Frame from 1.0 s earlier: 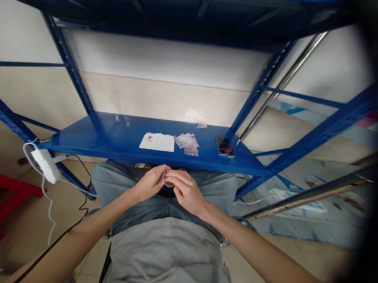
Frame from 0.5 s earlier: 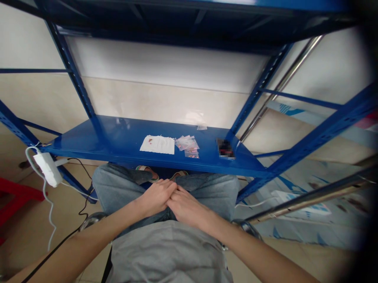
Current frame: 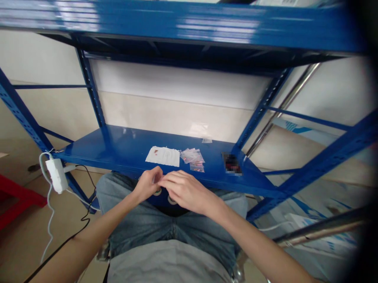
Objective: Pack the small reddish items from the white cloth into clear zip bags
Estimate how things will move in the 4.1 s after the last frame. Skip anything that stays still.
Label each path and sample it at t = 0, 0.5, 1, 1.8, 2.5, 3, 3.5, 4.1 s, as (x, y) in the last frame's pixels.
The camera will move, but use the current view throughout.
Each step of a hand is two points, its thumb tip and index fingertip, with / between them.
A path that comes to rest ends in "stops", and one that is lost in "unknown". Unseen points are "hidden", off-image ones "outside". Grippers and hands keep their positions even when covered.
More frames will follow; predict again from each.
small clear zip bag: (157, 184) (152, 180) (150, 180) (148, 179) (150, 179) stops
small reddish item: hidden (156, 152) (156, 153) (147, 166) hidden hidden hidden hidden
small reddish item: hidden hidden hidden hidden (155, 149) (155, 149) (154, 149) (151, 169)
left hand: (163, 181)/(162, 180) (164, 174)/(159, 177) (163, 172)/(158, 175) (161, 170)/(156, 175) (162, 172)/(158, 174) (163, 172)/(158, 175) (164, 172)/(159, 175) (164, 175)/(160, 177)
right hand: (168, 189)/(161, 188) (157, 152)/(157, 153) (156, 154)/(155, 154) (148, 166)/(147, 167) (154, 151)/(153, 151) (154, 149)/(153, 149) (155, 150)/(153, 152) (152, 169)/(150, 170)

